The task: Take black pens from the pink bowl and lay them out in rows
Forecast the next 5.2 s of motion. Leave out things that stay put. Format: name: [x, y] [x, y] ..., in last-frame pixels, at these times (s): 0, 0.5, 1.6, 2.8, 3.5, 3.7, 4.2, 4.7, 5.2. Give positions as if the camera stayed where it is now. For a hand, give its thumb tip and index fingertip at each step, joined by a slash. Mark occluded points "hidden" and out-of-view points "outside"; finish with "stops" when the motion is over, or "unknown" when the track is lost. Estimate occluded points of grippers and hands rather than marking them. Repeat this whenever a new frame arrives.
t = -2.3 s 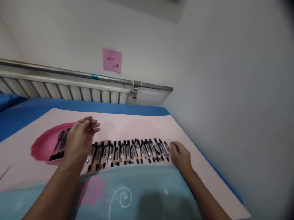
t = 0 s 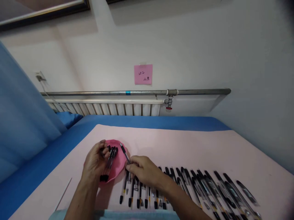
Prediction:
black pen with clear barrel: [127, 158] [128, 163] [125, 159] [127, 159] [148, 148] [148, 149] [141, 153] stops
thin black ink refill: hidden hidden hidden hidden [117, 151] [120, 152] [123, 153] [126, 153] [142, 145]
clear and black pen cap: hidden hidden [110, 154] [111, 156] [105, 156] [107, 155] [110, 157] [112, 156] [120, 159]
left hand: [108, 142]/[106, 141] [118, 143]/[122, 143] [115, 141]/[118, 140] [117, 143]/[118, 143] [108, 143]/[107, 143] [111, 144]/[109, 145] [114, 144]/[112, 145] [116, 145]/[116, 145] [125, 148]/[125, 146]
right hand: [129, 167]/[129, 173] [126, 169]/[127, 172] [127, 154]/[123, 164] [127, 159]/[128, 164] [147, 149]/[146, 149] [148, 148]/[147, 148] [142, 153]/[141, 152] [141, 148]/[141, 151] [142, 149]/[142, 154]

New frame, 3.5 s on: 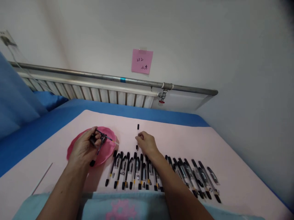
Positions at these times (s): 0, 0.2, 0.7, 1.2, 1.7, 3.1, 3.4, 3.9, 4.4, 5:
black pen with clear barrel: [138, 136] [137, 137] [131, 141] stops
thin black ink refill: [107, 137] [110, 139] [113, 140] [116, 140] [133, 133] hidden hidden [132, 140] stops
clear and black pen cap: [93, 141] [95, 141] [98, 142] [100, 142] [108, 145] [116, 150] [115, 150] [111, 149] [113, 149] [135, 136]
left hand: [97, 129]/[96, 129] [100, 130]/[98, 131] [103, 131]/[102, 131] [106, 131]/[105, 132] [116, 135]/[115, 133] [120, 139]/[122, 137] [119, 140]/[120, 137] [118, 137]/[120, 135] [118, 138]/[121, 135] [106, 128]/[108, 126]
right hand: [137, 137]/[136, 138] [138, 137]/[137, 137] [131, 141]/[131, 141] [131, 136]/[131, 139] [132, 137]/[132, 142] [122, 143]/[118, 144] [120, 145]/[117, 146] [137, 142]/[133, 142] [135, 140]/[132, 142] [136, 137]/[137, 135]

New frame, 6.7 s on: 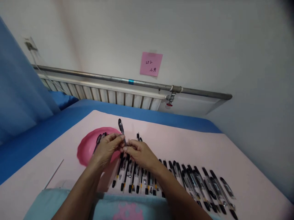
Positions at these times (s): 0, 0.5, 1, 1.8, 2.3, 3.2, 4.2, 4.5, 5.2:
black pen with clear barrel: [123, 135] [119, 150] [122, 148] [121, 147] [122, 145] [121, 144] [127, 141] [138, 131] [145, 142]
thin black ink refill: hidden hidden hidden hidden hidden hidden [103, 132] [97, 130] [115, 138]
clear and black pen cap: [121, 125] [99, 132] hidden hidden hidden hidden [89, 137] [85, 136] [103, 142]
left hand: [126, 136]/[125, 140] [98, 127]/[97, 126] [113, 129]/[117, 128] [111, 129]/[114, 128] [111, 129]/[114, 128] [110, 128]/[114, 128] [89, 125]/[90, 125] [84, 127]/[85, 126] [104, 129]/[104, 129]
right hand: [124, 148]/[122, 150] [124, 158]/[126, 162] [125, 152]/[122, 158] [124, 147]/[122, 154] [123, 146]/[123, 152] [124, 145]/[124, 149] [131, 142]/[131, 146] [141, 132]/[138, 136] [146, 142]/[144, 143]

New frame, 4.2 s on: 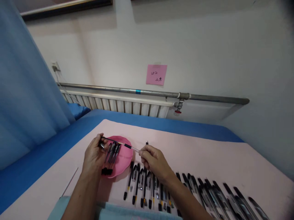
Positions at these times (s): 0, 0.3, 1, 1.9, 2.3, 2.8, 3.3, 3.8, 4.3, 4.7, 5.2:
black pen with clear barrel: [137, 150] [147, 140] [155, 151] [153, 155] stops
thin black ink refill: [114, 141] [108, 139] [125, 147] [156, 144] [157, 150] [156, 151] [155, 152] stops
clear and black pen cap: [102, 146] [99, 145] [116, 151] [117, 153] [122, 154] [136, 162] [135, 162] [136, 163] [140, 161] [152, 145] [158, 152]
left hand: [102, 134]/[102, 134] [98, 136]/[98, 135] [115, 138]/[115, 138] [119, 138]/[119, 139] [124, 140]/[125, 142] [141, 147]/[141, 148] [140, 148]/[141, 144] [141, 149]/[141, 146] [139, 149]/[139, 144] [134, 143]/[134, 140] [122, 140]/[121, 139]
right hand: [141, 151]/[141, 156] [150, 142]/[148, 145] [156, 152]/[154, 153] [157, 150]/[157, 153] [157, 156]/[156, 155] [139, 152]/[139, 152] [148, 149]/[148, 148] [159, 160]/[157, 160] [150, 155]/[149, 160] [152, 148]/[151, 150] [158, 149]/[159, 151]

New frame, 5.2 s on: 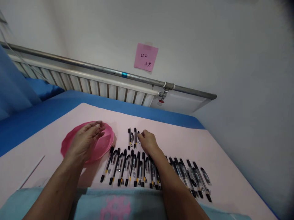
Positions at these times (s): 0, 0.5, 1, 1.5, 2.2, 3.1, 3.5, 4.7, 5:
black pen with clear barrel: hidden hidden hidden [102, 130] [99, 135] [99, 135] [96, 138] stops
clear and black pen cap: hidden hidden hidden [102, 118] [99, 125] [90, 136] [92, 137] stops
left hand: [101, 124]/[100, 123] [82, 122]/[80, 121] [88, 137]/[88, 136] [105, 125]/[102, 121] [100, 121]/[100, 122] [100, 121]/[101, 124] [101, 122]/[104, 122] stops
right hand: [140, 134]/[140, 136] [140, 135]/[139, 136] [141, 134]/[140, 134] [122, 137]/[120, 139] [115, 148]/[116, 150] [117, 143]/[115, 148] [113, 146]/[115, 150] [115, 137]/[109, 145] [113, 138]/[110, 144]

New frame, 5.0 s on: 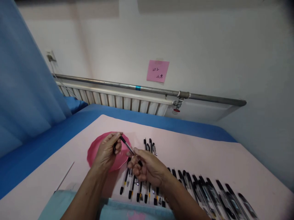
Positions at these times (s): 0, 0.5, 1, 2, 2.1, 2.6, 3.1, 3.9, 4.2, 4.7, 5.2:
black pen with clear barrel: [131, 150] [134, 147] [136, 154] [160, 153] [160, 153] [160, 149] stops
thin black ink refill: hidden [117, 135] [117, 139] [126, 144] [126, 145] [135, 150] [141, 153] [157, 151] stops
clear and black pen cap: [114, 148] [108, 147] [107, 148] [113, 150] [113, 151] [119, 153] [130, 158] [131, 161] [133, 160] [133, 162] [131, 161]
left hand: [121, 134]/[122, 134] [112, 133]/[110, 133] [112, 131]/[111, 132] [118, 135]/[117, 135] [118, 136]/[117, 136] [126, 139]/[126, 139] [140, 144]/[138, 148] [137, 150]/[139, 145] [140, 151]/[141, 145] [140, 153]/[142, 145] [138, 153]/[139, 146]
right hand: [132, 150]/[129, 155] [135, 151]/[136, 154] [138, 155]/[137, 159] [160, 152]/[157, 153] [159, 152]/[157, 153] [159, 153]/[156, 151] [143, 159]/[143, 164] [159, 148]/[158, 146] [151, 145]/[148, 146] [153, 149]/[149, 147] [161, 158]/[159, 160]

